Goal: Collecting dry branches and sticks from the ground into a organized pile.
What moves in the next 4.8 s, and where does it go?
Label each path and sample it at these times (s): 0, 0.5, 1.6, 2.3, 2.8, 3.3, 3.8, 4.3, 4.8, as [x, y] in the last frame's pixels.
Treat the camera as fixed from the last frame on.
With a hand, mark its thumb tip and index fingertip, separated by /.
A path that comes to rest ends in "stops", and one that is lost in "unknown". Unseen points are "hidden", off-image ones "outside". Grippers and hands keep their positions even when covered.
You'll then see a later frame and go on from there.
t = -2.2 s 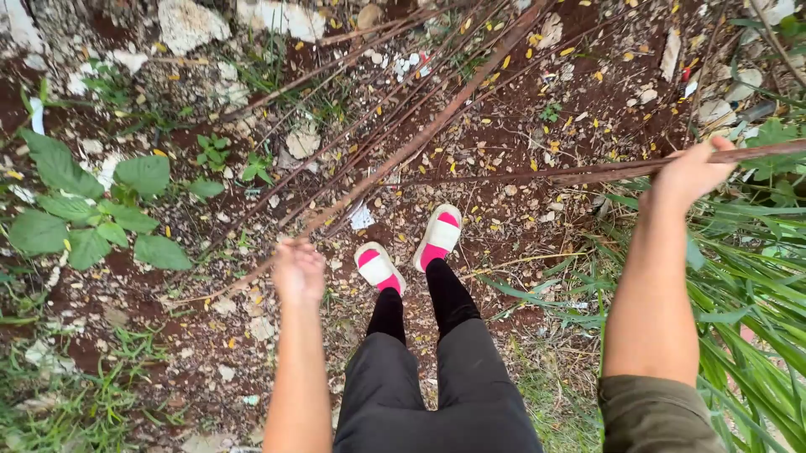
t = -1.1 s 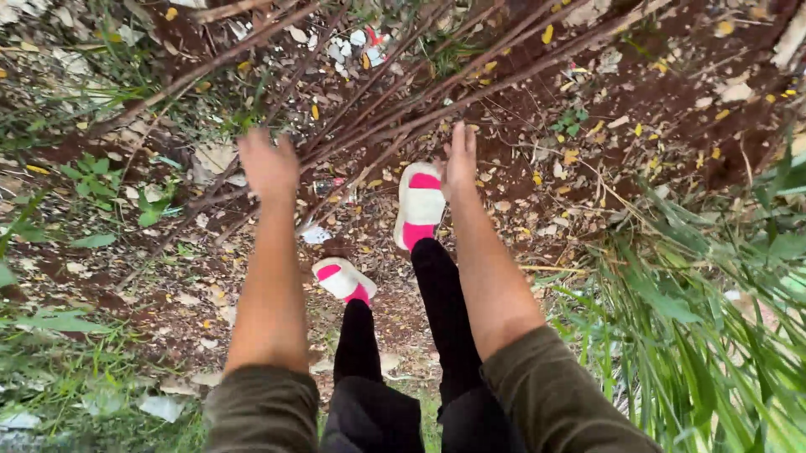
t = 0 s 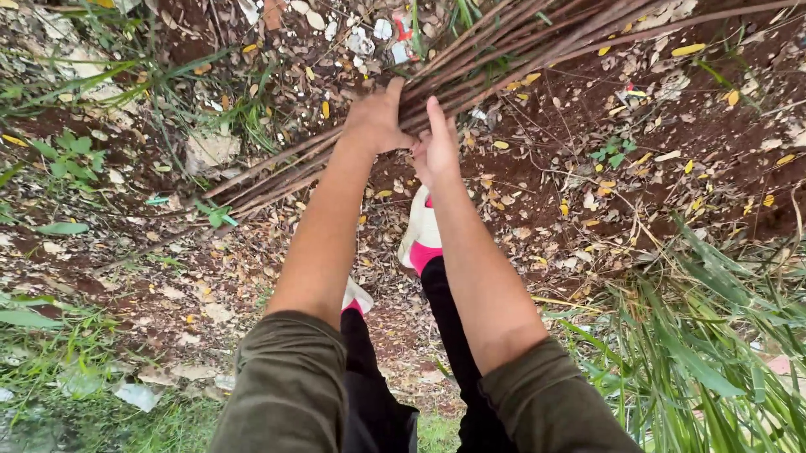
bundle of long dry sticks: [447, 86] [505, 144] outside outside outside outside outside outside outside
left hand: [412, 150]/[396, 79] [432, 215]/[427, 162] outside outside outside outside outside outside outside
right hand: [434, 99]/[428, 91] [445, 175]/[434, 160] outside outside outside outside outside outside outside

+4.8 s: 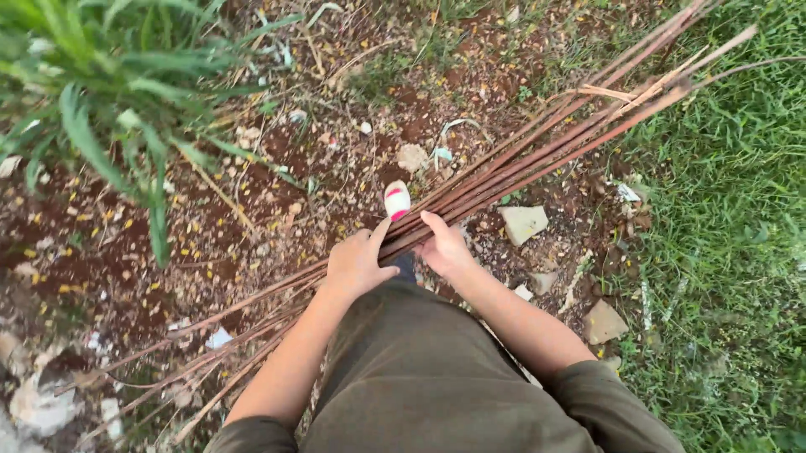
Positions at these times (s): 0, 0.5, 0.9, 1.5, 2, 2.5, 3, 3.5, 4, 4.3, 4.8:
bundle of long dry sticks: [428, 216] [451, 77] outside outside outside outside outside outside outside outside outside
left hand: [396, 275]/[386, 218] [418, 104]/[422, 54] [468, 22]/outside outside outside outside outside outside outside outside outside
right hand: [426, 216]/[416, 212] [464, 57]/[460, 58] outside outside outside outside outside outside outside outside outside

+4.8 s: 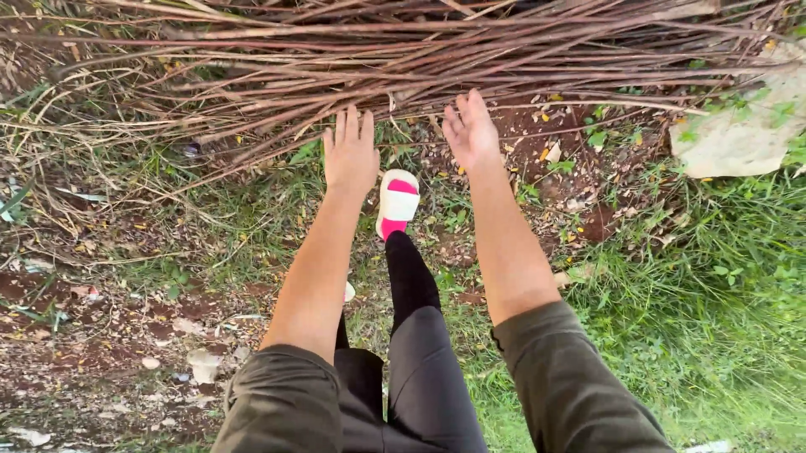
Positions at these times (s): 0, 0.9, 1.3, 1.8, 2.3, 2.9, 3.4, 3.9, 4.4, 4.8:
left hand: [374, 152]/[365, 110] outside/[296, 432] outside outside outside outside outside outside outside outside
right hand: [477, 95]/[476, 92] [333, 421]/[332, 378] outside outside outside outside outside outside outside outside

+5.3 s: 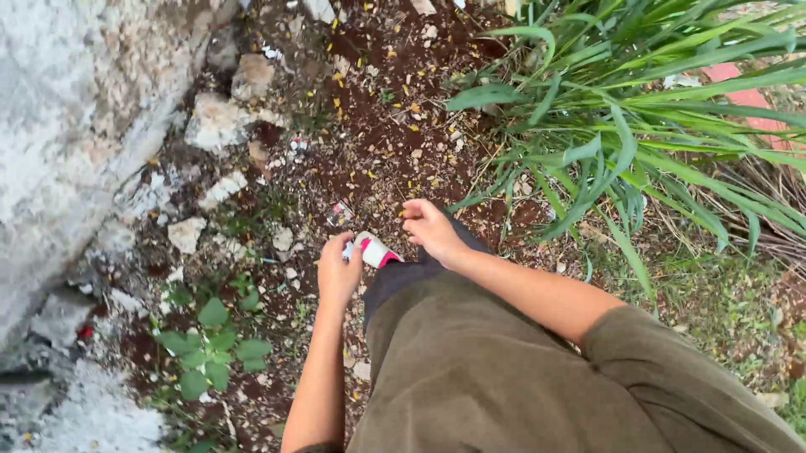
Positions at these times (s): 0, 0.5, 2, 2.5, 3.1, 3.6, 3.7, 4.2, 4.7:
left hand: [357, 245]/[349, 234] [367, 102]/[360, 90] outside outside outside outside outside outside outside
right hand: [407, 223]/[405, 208] [393, 102]/[394, 89] outside outside outside outside outside outside outside

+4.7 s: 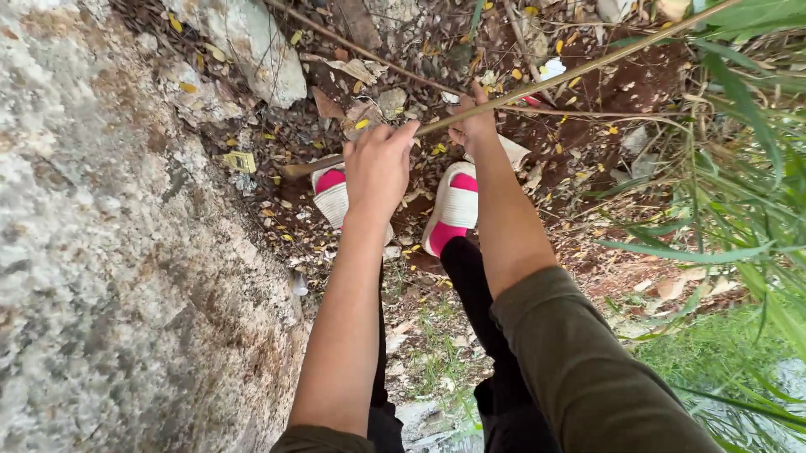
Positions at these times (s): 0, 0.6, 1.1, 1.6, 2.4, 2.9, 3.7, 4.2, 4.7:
yellowish-tan stick: [504, 99] [575, 176] outside hidden hidden hidden hidden hidden outside
thin reddish-brown stick: [453, 92] [450, 185] [602, 396] outside hidden hidden hidden hidden outside
left hand: [407, 146]/[417, 127] [431, 223]/[437, 201] outside outside outside unknown
right hand: [462, 96]/[471, 85] [490, 176]/[499, 167] [593, 425]/[623, 372] outside unknown

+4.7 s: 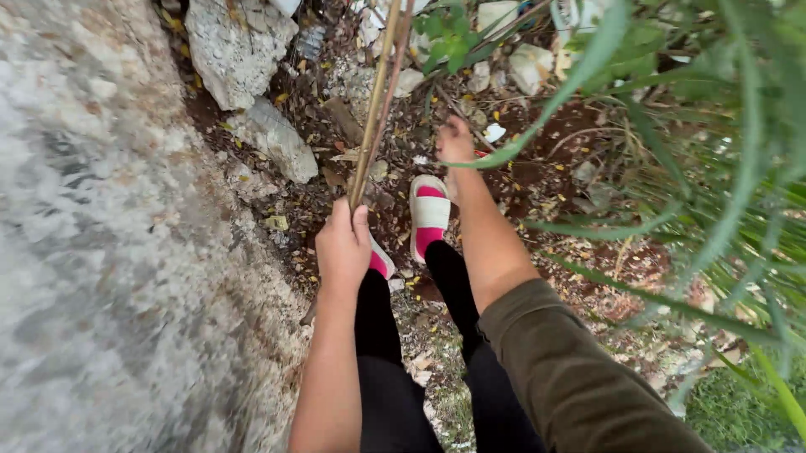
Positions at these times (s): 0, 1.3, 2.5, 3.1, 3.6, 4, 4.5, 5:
yellowish-tan stick: [375, 101] [343, 106] [217, 315] [164, 329] [220, 210] [273, 125] [275, 114] [233, 128]
thin reddish-brown stick: [388, 98] [365, 108] [248, 307] [214, 343] [265, 202] [307, 123] [302, 112] [277, 114]
dark brown stick: [456, 111] [427, 232] [275, 359] [212, 320] [283, 194] [320, 123] [312, 110] [293, 105]
pale beige stick: hidden hidden [446, 125] [446, 125] [446, 125] [446, 125] [412, 69] [426, 65]
left hand: [363, 207]/[354, 207] [341, 294]/[329, 293] outside outside [302, 378]/[295, 380] [322, 247]/[314, 253] [308, 206]/[299, 212] [297, 273]/[287, 277]
right hand: [441, 129]/[447, 119] [372, 277]/[372, 264] outside [185, 428]/[198, 342] [431, 215]/[440, 193] [452, 152]/[460, 131] [440, 124]/[447, 100] [450, 142]/[453, 121]

